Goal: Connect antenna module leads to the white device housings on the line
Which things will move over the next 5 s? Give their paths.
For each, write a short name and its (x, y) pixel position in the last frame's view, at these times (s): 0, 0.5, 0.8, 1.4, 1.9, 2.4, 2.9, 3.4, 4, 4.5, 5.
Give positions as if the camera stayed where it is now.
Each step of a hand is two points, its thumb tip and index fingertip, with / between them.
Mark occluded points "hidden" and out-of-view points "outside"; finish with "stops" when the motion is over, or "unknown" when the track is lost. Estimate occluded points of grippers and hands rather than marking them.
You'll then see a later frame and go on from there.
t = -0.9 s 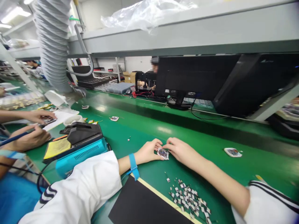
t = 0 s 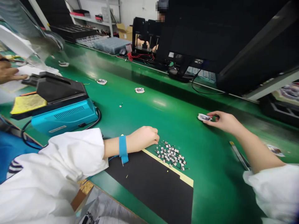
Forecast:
white device housing: (204, 118) (161, 128) (151, 123) stops
thin black stick tool: (215, 118) (174, 131) (164, 125) (160, 126) (160, 126) (160, 126) (160, 126) (160, 126) (160, 126) (167, 122) (159, 124)
left hand: (159, 143)/(156, 144) (152, 134)/(152, 136) (151, 127)/(151, 128) (151, 126)/(151, 129) (150, 125)/(150, 129) (152, 125)/(151, 129) (152, 126)/(150, 129) (150, 126)/(148, 128) (149, 126)/(148, 128) (153, 127)/(150, 129) (150, 126)/(148, 130)
right hand: (203, 121)/(208, 118) (163, 136)/(162, 128) (156, 124)/(152, 123) (151, 131)/(150, 123) (152, 131)/(150, 124) (152, 131)/(151, 124) (152, 130)/(151, 124) (152, 131)/(151, 124) (151, 131)/(151, 124) (164, 124)/(160, 120) (157, 126)/(160, 126)

